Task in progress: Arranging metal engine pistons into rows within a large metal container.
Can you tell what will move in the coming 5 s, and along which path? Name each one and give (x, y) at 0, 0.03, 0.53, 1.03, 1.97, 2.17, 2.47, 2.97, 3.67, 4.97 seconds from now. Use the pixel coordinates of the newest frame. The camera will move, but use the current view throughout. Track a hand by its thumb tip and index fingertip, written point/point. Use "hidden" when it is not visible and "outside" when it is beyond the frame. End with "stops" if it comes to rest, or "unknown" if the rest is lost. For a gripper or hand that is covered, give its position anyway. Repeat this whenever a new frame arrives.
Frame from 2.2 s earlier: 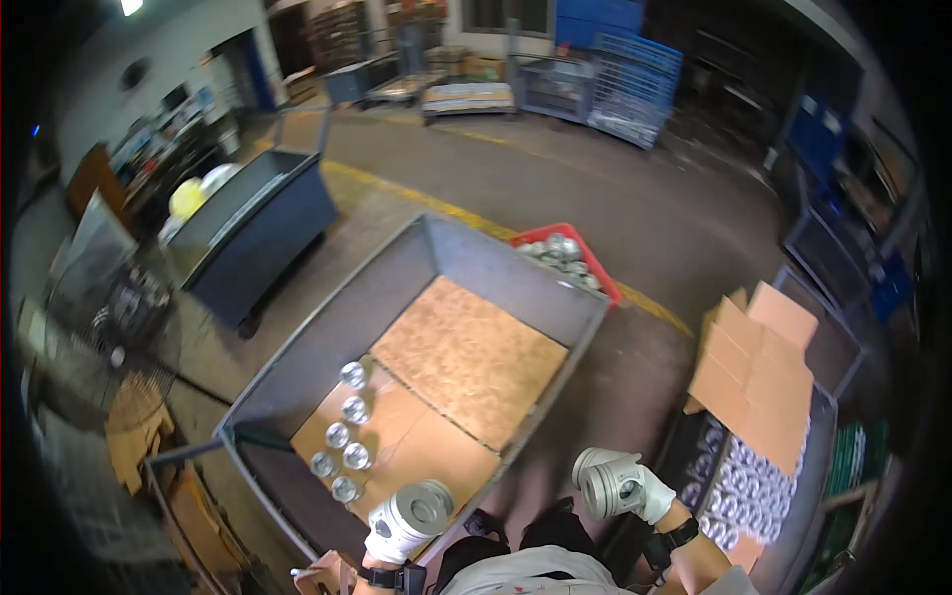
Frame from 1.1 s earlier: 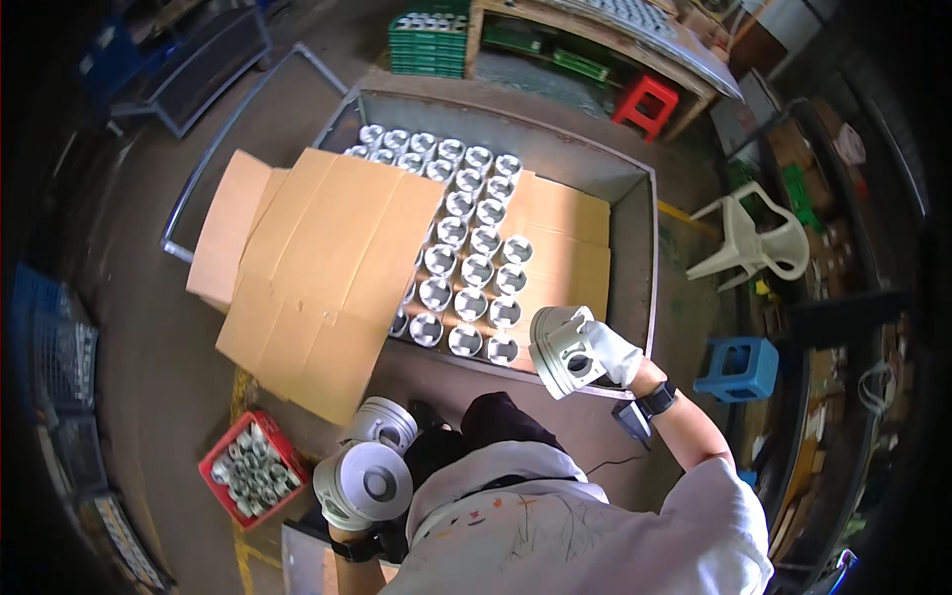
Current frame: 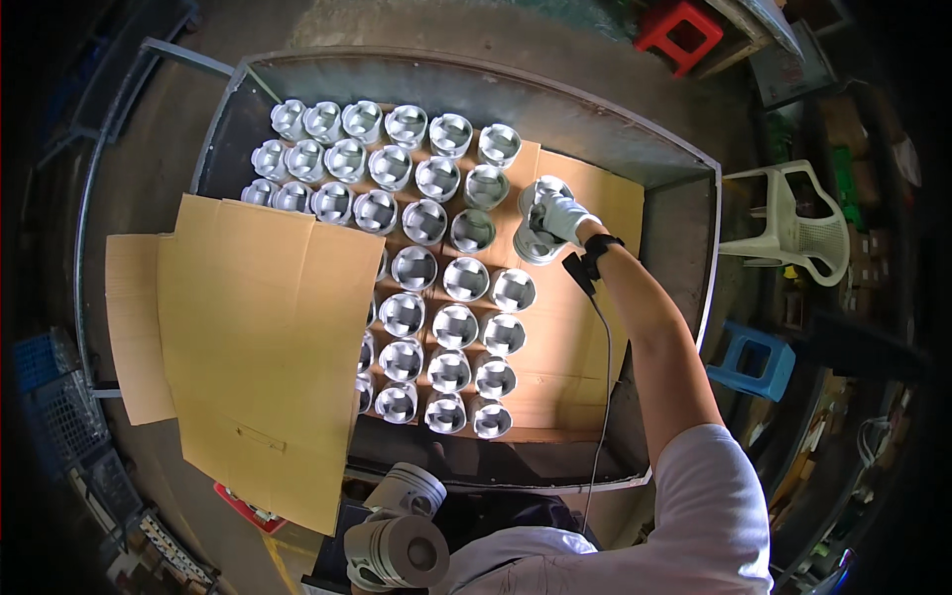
silver metal piston: (547, 199) (531, 202) (504, 204) (530, 198) stops
silver metal piston: (537, 241) (524, 244) (500, 246) (519, 240) stops
silver metal piston: (408, 492) (401, 492) (385, 474) (405, 462) (417, 448) (438, 437) (465, 421) (569, 249) (538, 162) (536, 168)
silver metal piston: (399, 552) (395, 554) (383, 551) (394, 539) (409, 527) (445, 512) (491, 489) (453, 476) (421, 486) (536, 424)
left hand: (411, 514)/(399, 490) (408, 514)/(396, 490) (403, 512)/(391, 488) (415, 509)/(405, 481) (424, 528)/(418, 500) unknown
right hand: (552, 212)/(553, 205) (541, 217)/(544, 211) (499, 217)/(495, 211) (525, 214)/(525, 212) (520, 224)/(523, 206) (477, 334)/(486, 327) (467, 430)/(470, 418) (584, 248)/(587, 253) (551, 168)/(547, 174) (553, 422)/(551, 417)

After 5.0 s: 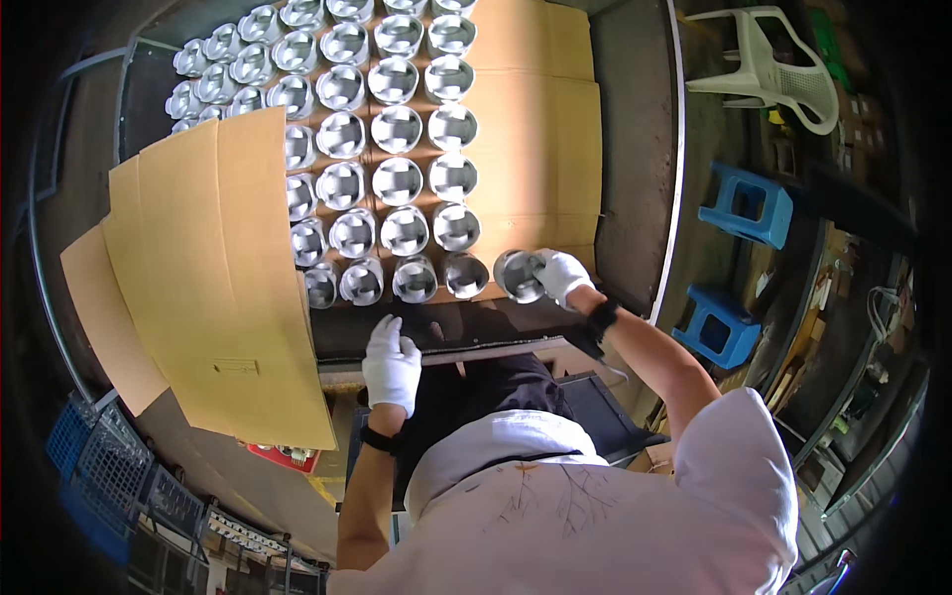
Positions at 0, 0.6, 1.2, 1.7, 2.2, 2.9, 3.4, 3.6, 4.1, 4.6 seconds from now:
left hand: (405, 338)/(400, 319) (381, 329)/(382, 313) (391, 327)/(387, 316) (388, 357)/(377, 346) (453, 493)/(441, 491) (565, 480)/(561, 478) (584, 450)/(581, 443) (583, 447)/(580, 441) (579, 445)/(579, 438) (585, 480)/(583, 480)
right hand: (539, 269)/(536, 265) (527, 264)/(527, 264) (535, 277)/(544, 273) (530, 262)/(536, 254) (416, 434)/(404, 414) (433, 504)/(425, 494) (498, 522)/(489, 515) (510, 521)/(504, 514) (513, 486)/(507, 483) (509, 471)/(507, 470)

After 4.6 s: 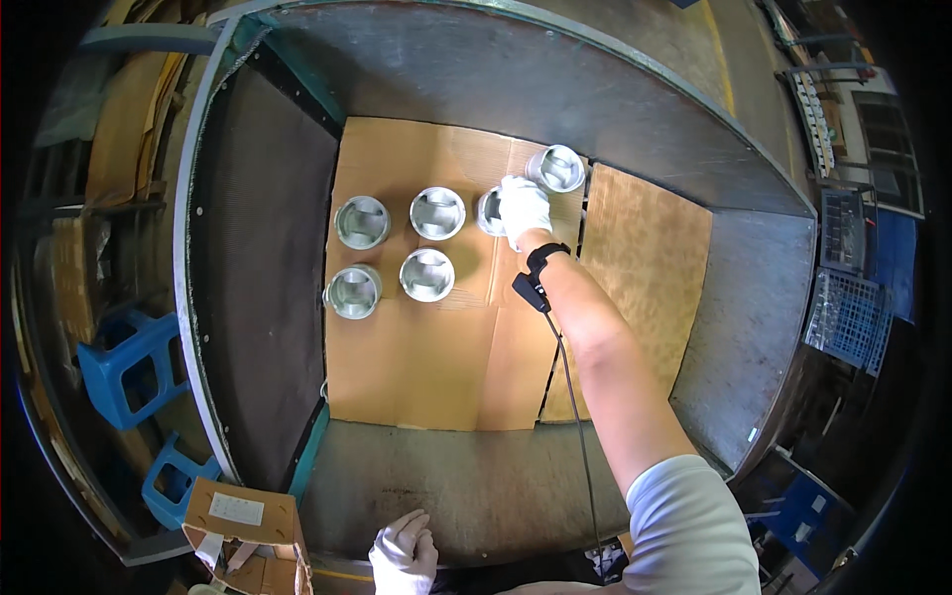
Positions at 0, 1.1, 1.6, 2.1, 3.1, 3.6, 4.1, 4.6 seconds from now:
silver metal piston: (556, 168) (546, 214) (622, 449) (620, 463) (628, 490) outside outside outside
silver metal piston: (498, 211) (533, 260) (626, 508) (621, 524) (602, 553) outside outside outside
silver metal piston: (437, 213) (437, 213) (437, 213) (437, 213) (607, 464) outside outside outside
silver metal piston: (427, 275) (427, 275) (427, 275) (425, 281) (509, 496) outside outside outside
left hand: (429, 535)/(424, 518) (404, 407)/(405, 395) (411, 275)/(411, 257) (413, 269)/(414, 261) (520, 499)/(530, 467) outside outside outside
right hand: (508, 197)/(509, 193) (548, 236)/(541, 231) (629, 492)/(617, 465) (622, 513)/(620, 497) (606, 542)/(616, 527) outside outside outside

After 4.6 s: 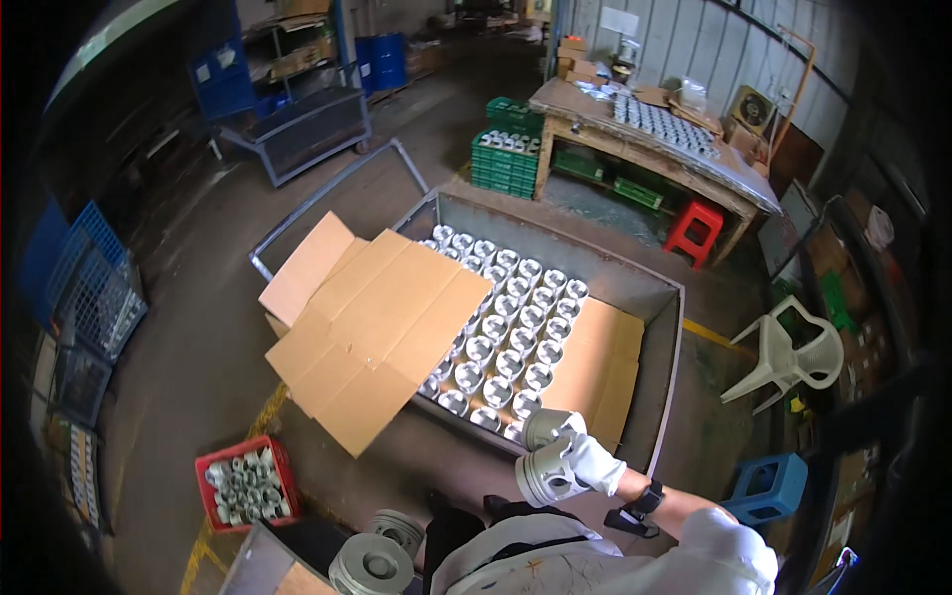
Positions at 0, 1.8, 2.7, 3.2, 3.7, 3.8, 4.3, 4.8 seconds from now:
silver metal piston: (552, 431) (573, 396) (565, 396) (564, 399) (568, 385) stops
silver metal piston: (549, 473) (563, 420) (556, 422) (554, 426) (557, 418) stops
silver metal piston: (396, 533) (419, 450) (424, 454) (428, 453) (451, 430) (471, 416) (538, 410) (584, 467)
silver metal piston: (370, 567) (402, 467) (403, 469) (407, 470) (440, 452) (462, 439) (546, 447) (488, 442)
left hand: (392, 537)/(372, 528) (408, 475)/(400, 463) (404, 478)/(399, 465) (408, 479)/(403, 467) (446, 455)/(444, 445) (472, 442)/(472, 436) (542, 425)/(541, 422) (478, 424)/(485, 415)
right hand: (557, 458)/(553, 439) (570, 398)/(566, 403) (567, 397)/(561, 414) (559, 412)/(558, 422) (550, 414)/(555, 415) (534, 403)/(538, 406) (552, 426)/(544, 421) (596, 467)/(595, 470)

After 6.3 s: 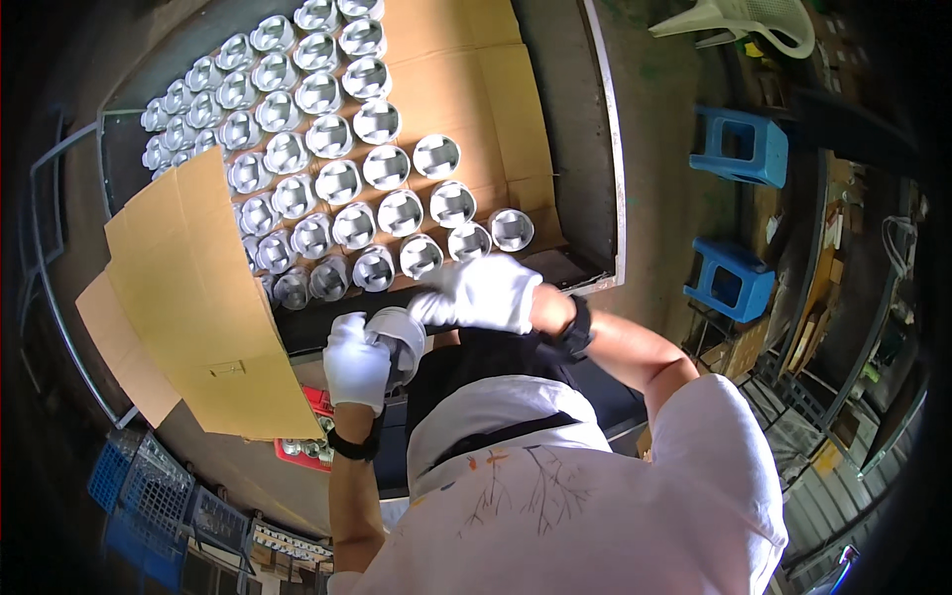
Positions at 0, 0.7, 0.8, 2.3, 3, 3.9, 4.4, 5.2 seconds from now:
silver metal piston: (393, 345) (385, 366) (386, 365) (391, 384) (430, 399) (587, 264) (607, 247) (553, 268)
left hand: (373, 336)/(364, 318) (372, 365)/(353, 351) (372, 366)/(353, 352) (370, 387)/(357, 370) (411, 397)/(399, 385) (604, 345)/(607, 313) (345, 280)/(342, 281) (372, 266)/(357, 270)
right hand: (438, 306)/(439, 285) (457, 261)/(463, 251) (456, 260)/(463, 251) (528, 263)/(534, 260) (528, 242)/(537, 240) (598, 254)/(590, 244) (632, 248)/(624, 247) (567, 280)/(554, 284)

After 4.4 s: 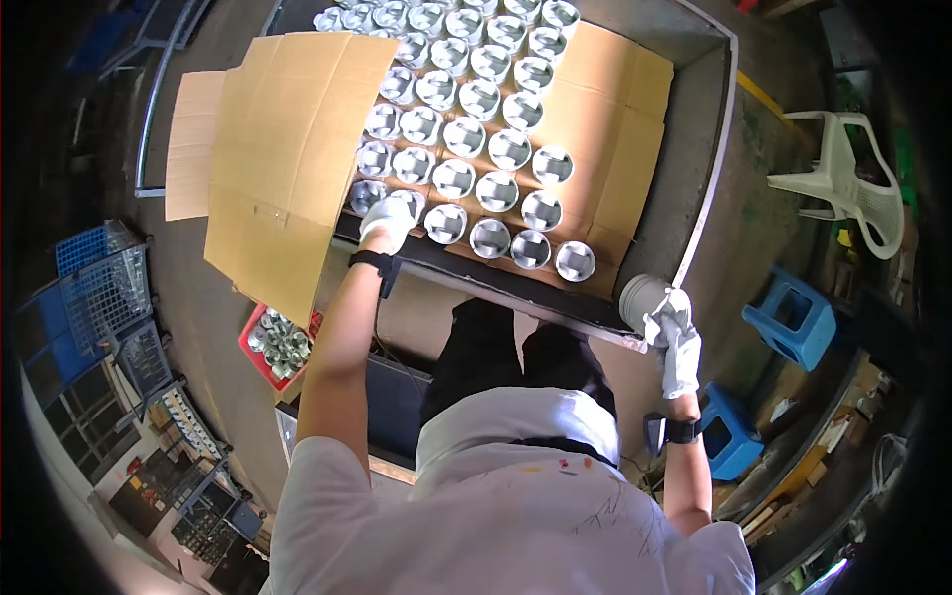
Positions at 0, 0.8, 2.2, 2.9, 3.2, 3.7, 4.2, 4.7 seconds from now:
silver metal piston: (649, 306) (593, 306) (584, 301) (582, 305) (579, 302) (585, 305) (618, 298) (632, 264)
left hand: (416, 216)/(412, 218) (441, 225)/(425, 221) (473, 245)/(468, 245) (468, 246)/(463, 249) (462, 244)/(454, 249) (447, 232)/(442, 240) (426, 233)/(430, 225) (427, 232)/(425, 230)
right hand: (669, 317)/(662, 315) (599, 321)/(586, 320) (589, 319)/(581, 327) (586, 322)/(579, 321) (585, 320)/(577, 318) (591, 318)/(586, 315) (628, 310)/(621, 317) (639, 269)/(635, 266)

